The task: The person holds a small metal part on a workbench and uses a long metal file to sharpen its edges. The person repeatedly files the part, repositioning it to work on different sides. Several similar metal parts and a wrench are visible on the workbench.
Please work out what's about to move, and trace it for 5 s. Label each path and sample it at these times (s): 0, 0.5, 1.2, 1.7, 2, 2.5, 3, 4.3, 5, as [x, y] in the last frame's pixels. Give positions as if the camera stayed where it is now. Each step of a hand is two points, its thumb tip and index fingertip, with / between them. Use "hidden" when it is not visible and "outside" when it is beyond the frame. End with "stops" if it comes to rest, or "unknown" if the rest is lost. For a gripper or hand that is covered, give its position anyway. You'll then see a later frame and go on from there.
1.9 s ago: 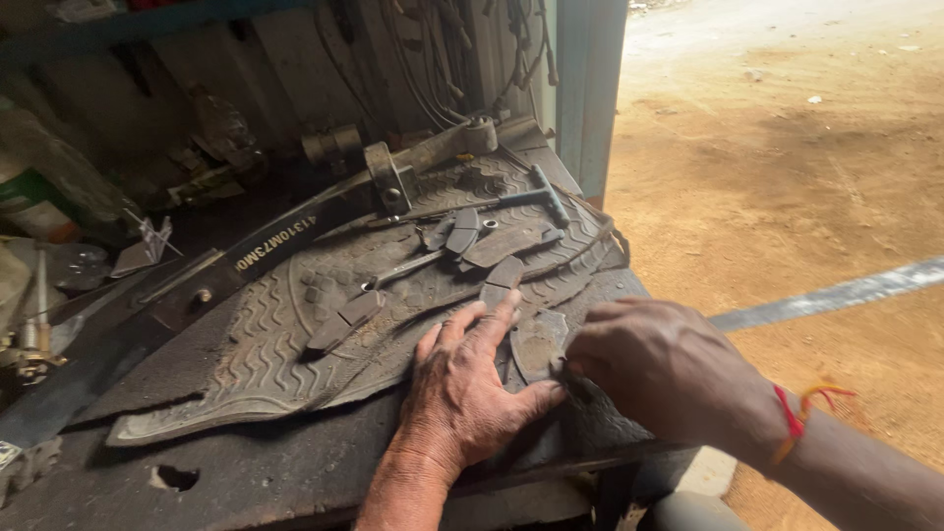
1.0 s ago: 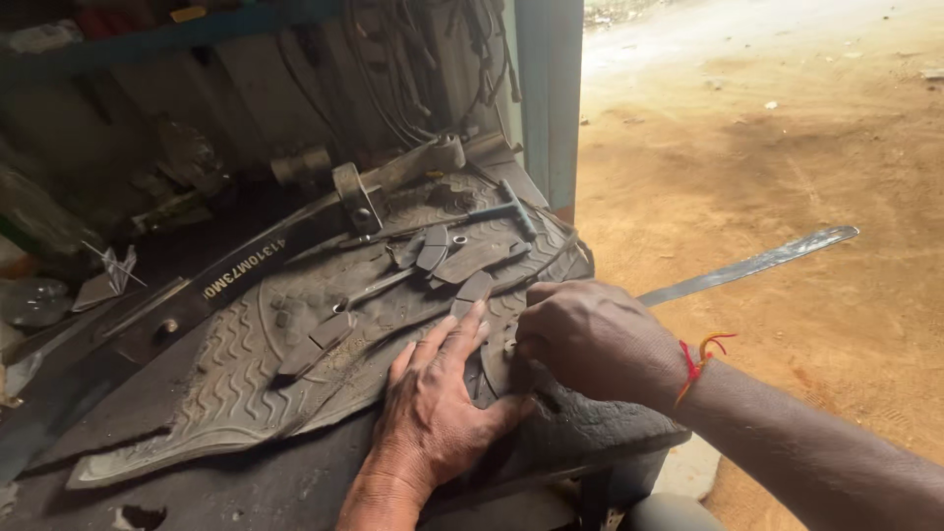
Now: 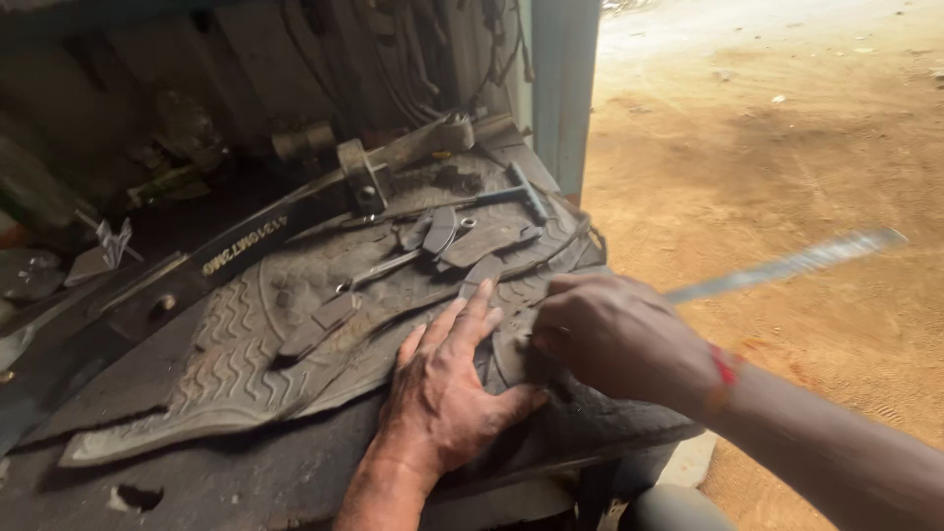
long flat hacksaw blade (file): [714, 286] [691, 276] [695, 276] [710, 287] [682, 272] [712, 297] [686, 273] [707, 288] [768, 291]
right hand: [536, 343]/[537, 346] [529, 337]/[537, 341] [528, 330]/[537, 332] [530, 337]/[533, 351] [531, 332]/[538, 339] [523, 342]/[526, 343] [534, 328]/[543, 326] [528, 340]/[536, 348] [572, 364]/[576, 365]

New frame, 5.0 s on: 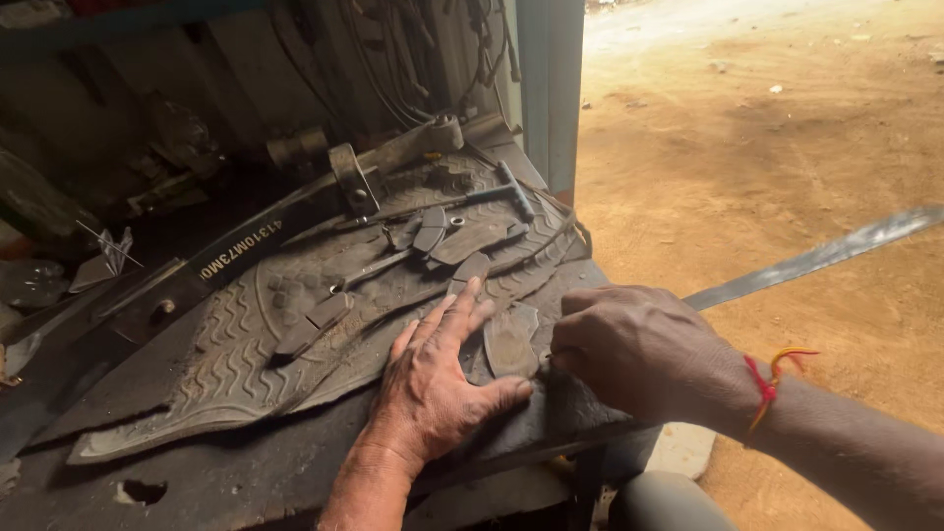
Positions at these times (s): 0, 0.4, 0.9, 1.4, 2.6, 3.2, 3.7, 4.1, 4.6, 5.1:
long flat hacksaw blade (file): [752, 283] [761, 294] [724, 256] [724, 251] [671, 238] [678, 250] [735, 297] [733, 295] [715, 263] [683, 250]
right hand: [564, 359]/[568, 360] [549, 356]/[547, 345] [534, 343]/[524, 355] [540, 344]/[539, 352] [523, 329]/[534, 339] [508, 333]/[521, 346] [551, 366]/[543, 347] [546, 368]/[534, 366] [522, 349]/[510, 362] [537, 346]/[524, 353]

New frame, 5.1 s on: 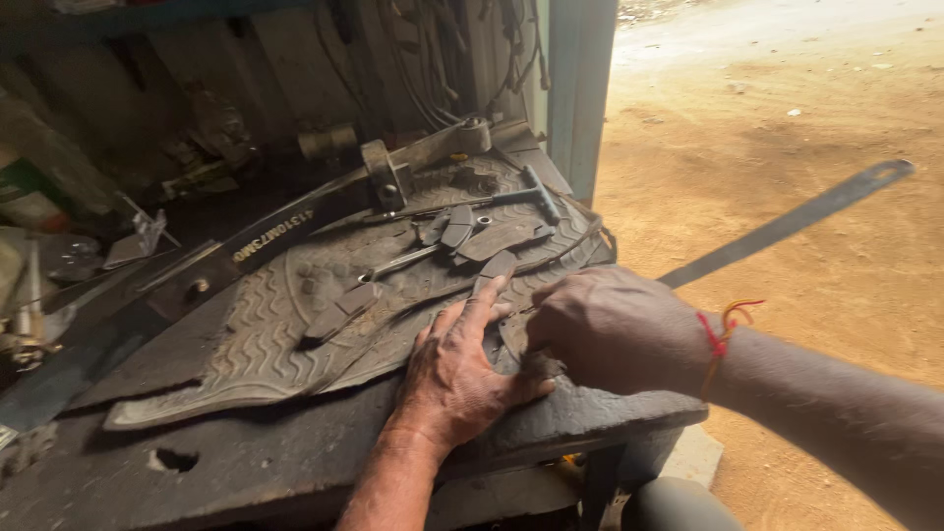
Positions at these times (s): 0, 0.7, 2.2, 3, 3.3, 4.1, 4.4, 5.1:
long flat hacksaw blade (file): [718, 258] [709, 268] [745, 246] [739, 249] [725, 259] [802, 290] [772, 317] [736, 288]
left hand: [563, 379]/[502, 267] [563, 389]/[500, 266] [563, 380]/[495, 268] [558, 380]/[487, 268] [560, 400]/[495, 267] [558, 401]/[490, 266] [553, 399]/[493, 261] [567, 380]/[490, 269]
right hand: [565, 345]/[551, 351] [568, 336]/[554, 346] [577, 332]/[569, 351] [564, 336]/[564, 349] [547, 329]/[542, 337] [600, 310]/[576, 302] [585, 361]/[569, 347] [548, 342]/[564, 355]

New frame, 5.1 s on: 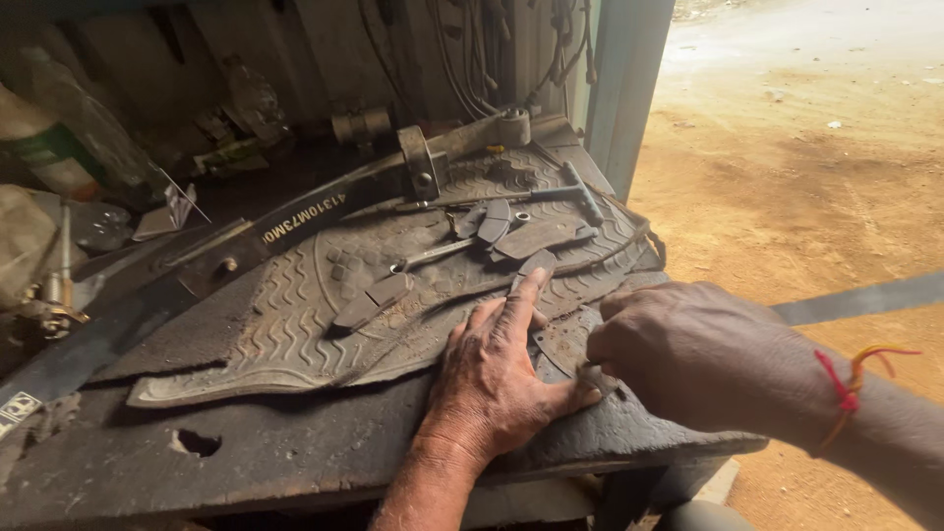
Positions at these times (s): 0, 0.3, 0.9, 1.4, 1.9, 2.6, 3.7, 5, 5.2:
long flat hacksaw blade (file): [814, 310] [814, 289] [811, 275] [830, 289] [805, 292] [799, 291] [840, 329] [823, 315] [826, 311]
thin metal brake pad shim: [568, 353] [565, 345] [564, 349] [567, 349] [560, 347] [548, 354] [572, 355] [565, 345] [564, 342]
left hand: [614, 392]/[535, 267] [612, 387]/[534, 267] [608, 403]/[541, 258] [606, 396]/[536, 266] [604, 399]/[534, 267] [601, 397]/[531, 265] [585, 396]/[549, 267] [563, 373]/[534, 258] [558, 370]/[531, 263]
right hand: [594, 350]/[609, 365] [613, 353]/[615, 364] [616, 340]/[605, 359] [599, 355]/[604, 367] [605, 355]/[601, 369] [603, 366]/[584, 367] [616, 379]/[601, 375] [592, 360]/[590, 358] [605, 360]/[598, 356]

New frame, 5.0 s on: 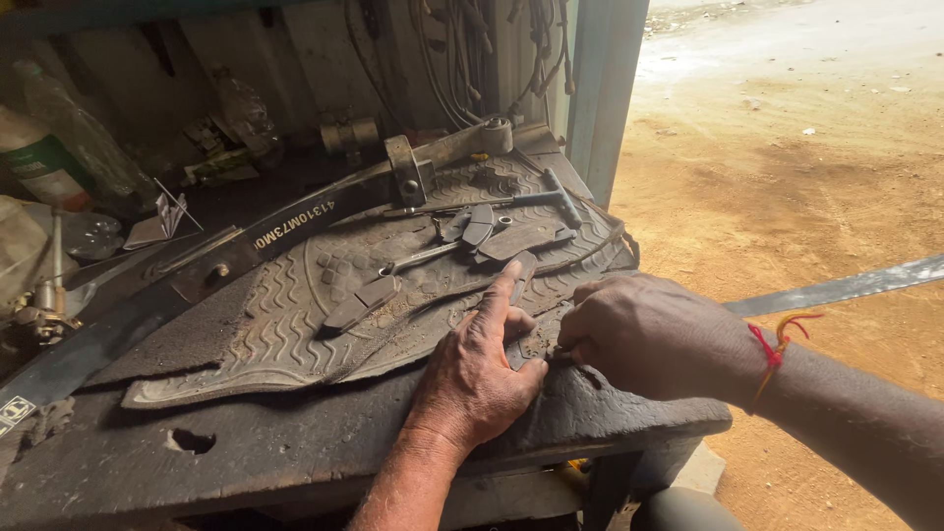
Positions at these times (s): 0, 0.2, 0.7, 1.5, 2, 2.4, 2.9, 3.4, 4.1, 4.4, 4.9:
long flat hacksaw blade (file): [774, 302] [776, 299] [774, 294] [777, 290] [771, 291] [767, 275] [755, 272] [765, 274] [749, 276] [744, 286] [809, 286]
left hand: [541, 365]/[512, 256] [536, 362]/[510, 261] [536, 357]/[513, 262] [530, 362]/[505, 257] [529, 361]/[503, 265] [534, 354]/[503, 266] [535, 355]/[504, 260] [546, 349]/[506, 256] [557, 344]/[503, 254] [553, 345]/[504, 254] [538, 370]/[490, 250]
right hand: [568, 351]/[566, 350] [580, 351]/[573, 348] [576, 349]/[575, 350] [578, 351]/[574, 351] [569, 343]/[579, 347] [576, 339]/[580, 341] [570, 339]/[565, 340] [564, 335]/[565, 341] [564, 339]/[557, 340] [563, 340]/[562, 341] [603, 338]/[600, 328]

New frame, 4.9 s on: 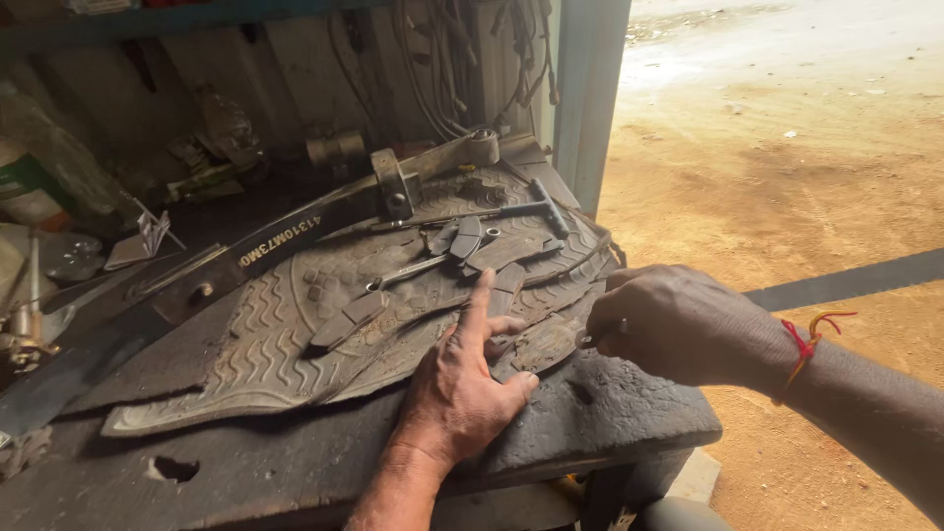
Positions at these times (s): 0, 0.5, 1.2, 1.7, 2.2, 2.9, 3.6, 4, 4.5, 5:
long flat hacksaw blade (file): [797, 294] [778, 292] [791, 288] [800, 283] [766, 306] [776, 301] [738, 358] [725, 351] [739, 327] [712, 334]
thin metal brake pad shim: [537, 347] [533, 350] [536, 349] [536, 348] [532, 353] [531, 351] [492, 293] [532, 337] stops
left hand: [529, 385]/[477, 263] [533, 382]/[485, 268] [532, 379]/[497, 276] [531, 382]/[494, 285] [537, 376]/[499, 277] [532, 380]/[499, 281] [495, 325]/[475, 253] [512, 361]/[499, 274] [497, 307]/[509, 282] [515, 312]/[501, 275]
right hand: [594, 350]/[590, 339] [569, 361]/[569, 349] [589, 342]/[588, 334] [576, 344]/[572, 325] [575, 353]/[573, 343] [572, 351]/[566, 337] [591, 307]/[583, 285] [591, 306]/[582, 279] [580, 334]/[556, 306] [583, 323]/[588, 308]

